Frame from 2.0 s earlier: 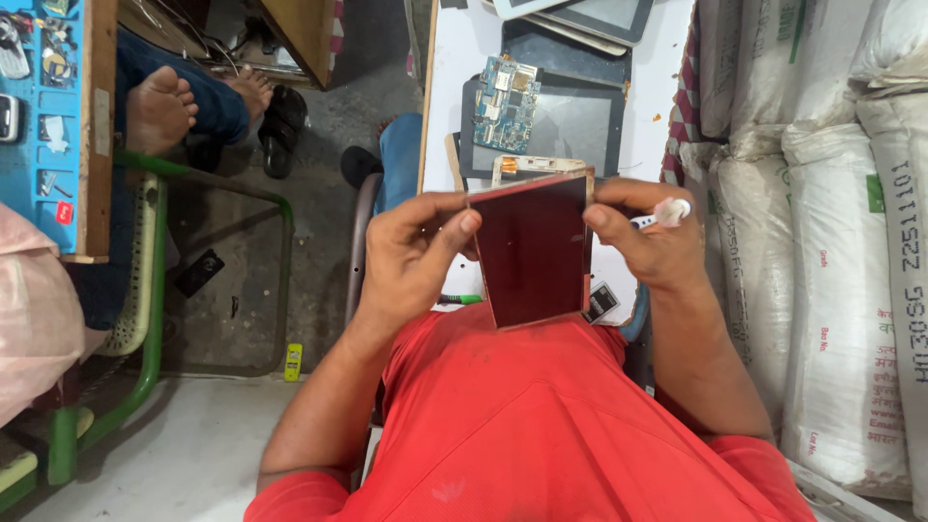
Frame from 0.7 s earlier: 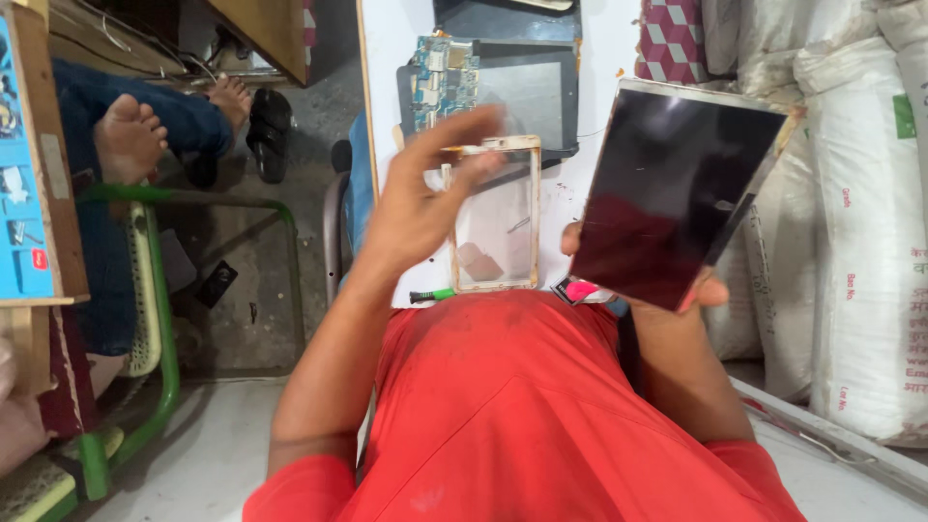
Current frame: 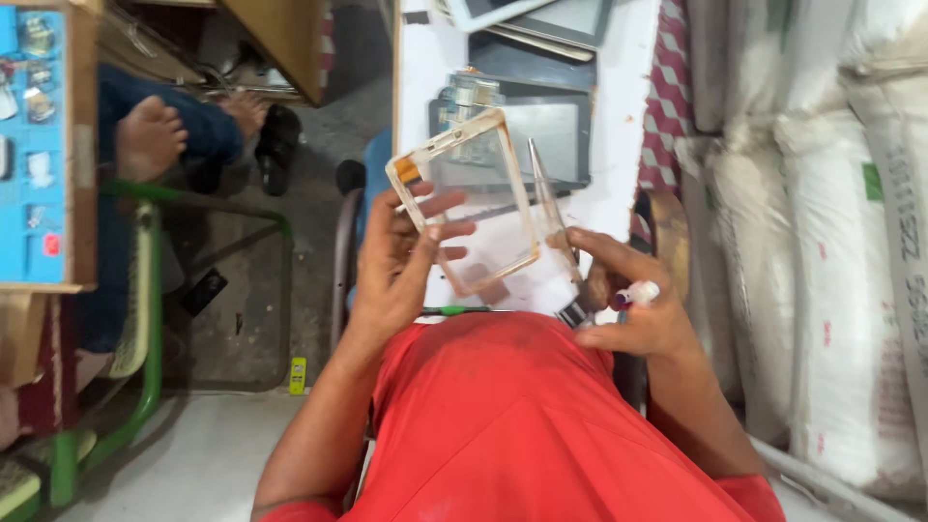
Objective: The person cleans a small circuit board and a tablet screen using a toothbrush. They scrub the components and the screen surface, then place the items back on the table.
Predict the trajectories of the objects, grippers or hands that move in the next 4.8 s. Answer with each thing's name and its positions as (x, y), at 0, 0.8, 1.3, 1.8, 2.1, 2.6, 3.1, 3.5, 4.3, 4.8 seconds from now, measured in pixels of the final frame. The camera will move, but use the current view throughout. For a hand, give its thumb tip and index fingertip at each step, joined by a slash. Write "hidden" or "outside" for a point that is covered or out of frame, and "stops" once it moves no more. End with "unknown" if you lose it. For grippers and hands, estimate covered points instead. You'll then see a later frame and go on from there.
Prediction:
dark LCD panel with metal back: (554, 225) (469, 208) (455, 227) (494, 279) (486, 282) (478, 280) (445, 271) (441, 275) (454, 276) (484, 284)
white-framed tablet touch glass: (464, 203) (430, 205) (418, 224) (472, 270) (468, 272) (462, 271) (429, 267) (415, 278) (430, 273) (450, 283)
white, blue and pink toothbrush: (632, 296) (536, 283) (513, 298) (600, 250) (601, 250) (585, 261) (558, 284) (537, 300) (562, 299) (577, 272)
left hand: (435, 230)/(428, 190) (448, 265)/(397, 190) (459, 260)/(419, 202) (476, 293)/(469, 227) (479, 278)/(477, 246) (461, 273)/(469, 237) (455, 262)/(388, 177) (448, 276)/(400, 178) (499, 294)/(395, 190) (454, 264)/(438, 226)
right hand: (565, 344)/(573, 224) (484, 293)/(503, 208) (468, 309)/(480, 227) (529, 234)/(533, 202) (521, 249)/(528, 233) (517, 267)/(514, 234) (489, 283)/(488, 257) (467, 298)/(463, 264) (498, 271)/(503, 247) (511, 235)/(522, 188)

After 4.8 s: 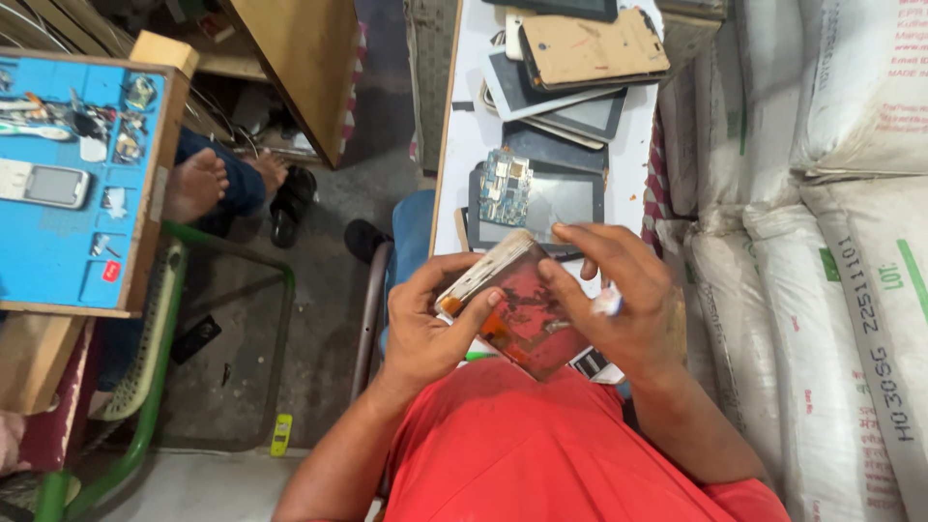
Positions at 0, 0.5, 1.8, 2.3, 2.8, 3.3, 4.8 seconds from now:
dark LCD panel with metal back: (522, 312) (485, 303) (476, 297) (467, 296) (477, 278) (518, 307) (554, 263)
white-framed tablet touch glass: (515, 302) (478, 297) (469, 292) (460, 292) (470, 272) (516, 302) (552, 256)
white, blue and pink toothbrush: (606, 303) (530, 348) (515, 346) (513, 333) (528, 312) (602, 281) (624, 257)
left hand: (495, 294)/(481, 260) (461, 324)/(463, 230) (367, 316)/(454, 221) (360, 297)/(448, 217) (464, 277)/(443, 220) (481, 282)/(480, 237) (506, 326)/(499, 277)
right hand: (548, 270)/(561, 231) (490, 380)/(518, 266) (482, 355)/(482, 274) (478, 353)/(475, 271) (485, 336)/(495, 257) (547, 273)/(554, 262) (613, 226)/(609, 202)

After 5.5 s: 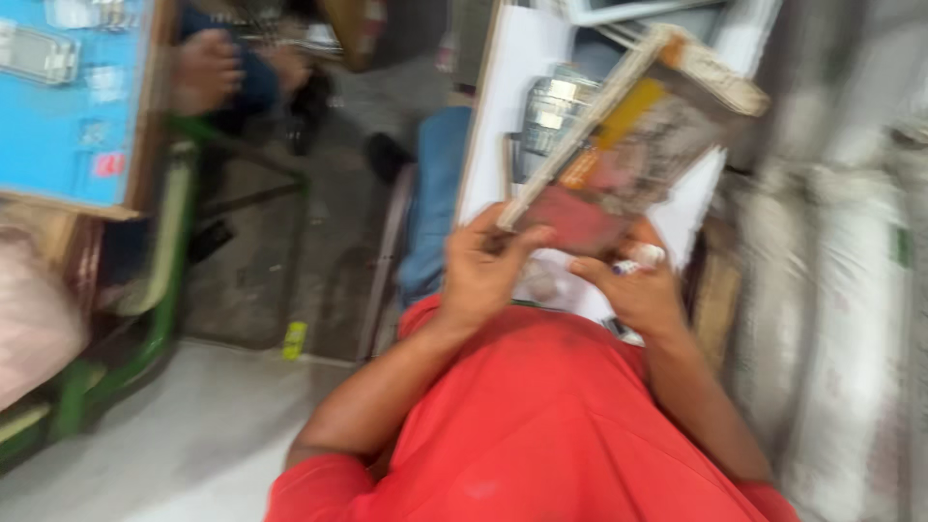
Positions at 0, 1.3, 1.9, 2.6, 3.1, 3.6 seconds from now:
dark LCD panel with metal back: (631, 148) (612, 147) (602, 152) (592, 220) (603, 231) (432, 243)
white-framed tablet touch glass: (631, 141) (614, 138) (602, 143) (590, 207) (602, 217) (430, 240)
white, blue and pink toothbrush: (638, 260) (672, 261) (659, 254) (710, 251) (735, 246) (621, 285)
left hand: (543, 236)/(543, 219) (564, 239)/(569, 208) (568, 237)/(568, 214) (566, 211)/(561, 188) (558, 199)/(561, 185) (395, 107)/(487, 91)
right hand: (570, 263)/(603, 237) (630, 242)/(621, 219) (620, 232)/(612, 228) (638, 231)/(659, 176) (664, 204)/(684, 181) (562, 278)/(556, 252)

